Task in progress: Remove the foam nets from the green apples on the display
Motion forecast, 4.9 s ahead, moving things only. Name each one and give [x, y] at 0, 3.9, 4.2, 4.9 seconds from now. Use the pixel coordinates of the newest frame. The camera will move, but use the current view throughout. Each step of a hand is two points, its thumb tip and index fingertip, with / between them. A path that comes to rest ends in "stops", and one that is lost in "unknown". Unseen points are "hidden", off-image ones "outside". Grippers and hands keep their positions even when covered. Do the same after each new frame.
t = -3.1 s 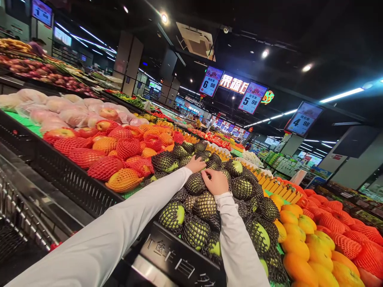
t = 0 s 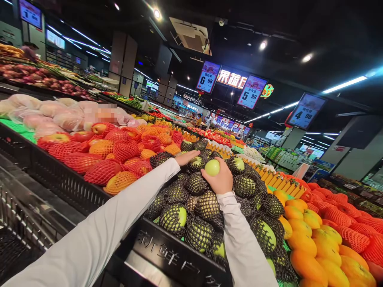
green apple: [212, 167] [209, 164] [200, 151] [194, 146]
black foam net: hidden hidden [217, 158] [208, 160]
left hand: [200, 152]/[201, 154] [215, 170]/[215, 164] [210, 159]/[203, 149] [202, 155]/[196, 139]

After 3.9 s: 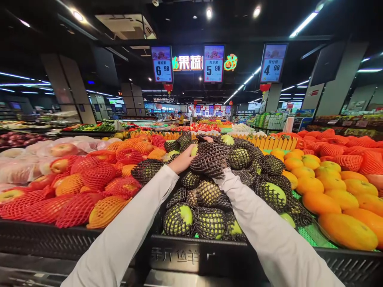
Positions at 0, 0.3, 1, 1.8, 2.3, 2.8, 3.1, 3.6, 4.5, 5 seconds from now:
green apple: [195, 151] [182, 142] [173, 139] [175, 140] [177, 142] [185, 143] [188, 145] [187, 142] [195, 153] [196, 153]
black foam net: hidden [201, 141] [191, 146] [193, 146] [191, 149] [197, 147] stops
left hand: [203, 154]/[203, 148] [194, 145]/[184, 138] [186, 145]/[172, 131] [191, 145]/[176, 135] [190, 144]/[180, 137] [185, 135]/[195, 140] [192, 149]/[195, 142] [193, 150]/[194, 138] [197, 145]/[193, 148] [194, 141]/[199, 147]

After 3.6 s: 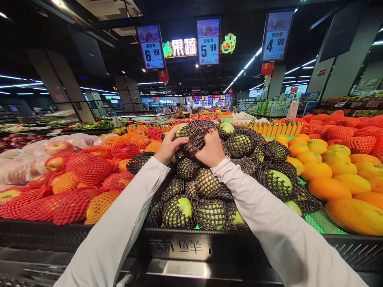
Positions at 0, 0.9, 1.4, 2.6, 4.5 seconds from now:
green apple: [182, 131] [191, 143] [193, 143] [133, 132] hidden
black foam net: [196, 136] [197, 140] [196, 139] [136, 125] hidden
left hand: [189, 140]/[189, 127] [192, 133]/[188, 138] [189, 130]/[196, 137] [152, 130]/[119, 125] [167, 149]/[166, 149]
right hand: [192, 145]/[193, 135] [190, 149]/[197, 135] [192, 147]/[194, 134] [197, 137]/[196, 130] [193, 147]/[194, 136]

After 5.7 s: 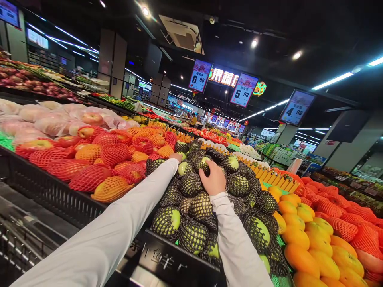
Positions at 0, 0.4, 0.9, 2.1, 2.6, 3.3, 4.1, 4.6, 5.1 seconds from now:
green apple: hidden [183, 145] [206, 168] [200, 171] stops
left hand: [183, 161]/[181, 158] [186, 153]/[179, 139] [207, 176]/[208, 162] [201, 163]/[199, 160] [200, 157]/[206, 143] [200, 161]/[201, 156] [205, 159]/[205, 158] [206, 165]/[208, 155] [204, 168]/[208, 162]
right hand: [201, 169]/[205, 161] [208, 167]/[210, 163] [218, 168]/[218, 160] unknown

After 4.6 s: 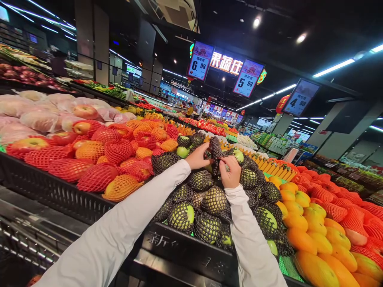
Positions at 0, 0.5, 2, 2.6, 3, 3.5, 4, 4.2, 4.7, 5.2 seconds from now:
black foam net: [215, 152] [217, 155] [225, 161] [213, 161] [214, 156] [211, 158] [213, 153] [210, 155] [210, 162] [210, 163]
left hand: [215, 160]/[216, 149] [212, 163]/[216, 156] [218, 159]/[217, 154] [210, 152]/[206, 155] [202, 156]/[202, 157] [204, 157]/[203, 160] [207, 142]/[205, 147] [209, 143]/[207, 148] [208, 153]/[205, 156] [206, 155]/[205, 157]
right hand: [222, 161]/[217, 161] [223, 161]/[218, 159] [226, 158]/[229, 156] [223, 170]/[220, 161] [219, 160]/[220, 159] [207, 165]/[211, 153] [211, 161]/[216, 159] [207, 164]/[210, 159] [221, 159]/[219, 158] [222, 161]/[219, 158]

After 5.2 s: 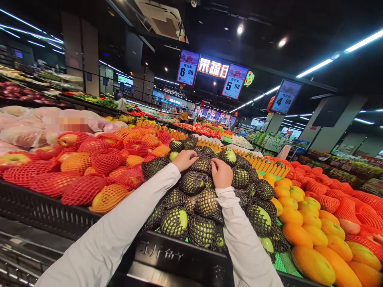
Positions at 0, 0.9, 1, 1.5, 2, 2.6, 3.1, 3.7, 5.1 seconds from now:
green apple: [202, 167] [202, 167] [202, 167] [204, 164] [219, 156] [222, 159] [204, 156] [201, 153] [203, 156]
black foam net: [202, 165] [200, 167] [201, 167] [204, 163] [219, 155] [221, 159] [205, 155] [201, 151] [200, 151]
left hand: [198, 158]/[197, 160] [198, 158]/[198, 161] [199, 158]/[199, 161] [206, 158]/[204, 157] [207, 164]/[209, 158] [207, 165]/[205, 161] [209, 166]/[211, 153] [202, 154]/[203, 150] [199, 154]/[204, 152]
right hand: [214, 163]/[210, 160] [205, 171]/[205, 159] [206, 173]/[206, 158] [203, 172]/[212, 162] [211, 162]/[228, 155] [216, 161]/[232, 157] [208, 165]/[213, 154] [213, 159]/[219, 151] [212, 161]/[210, 152]

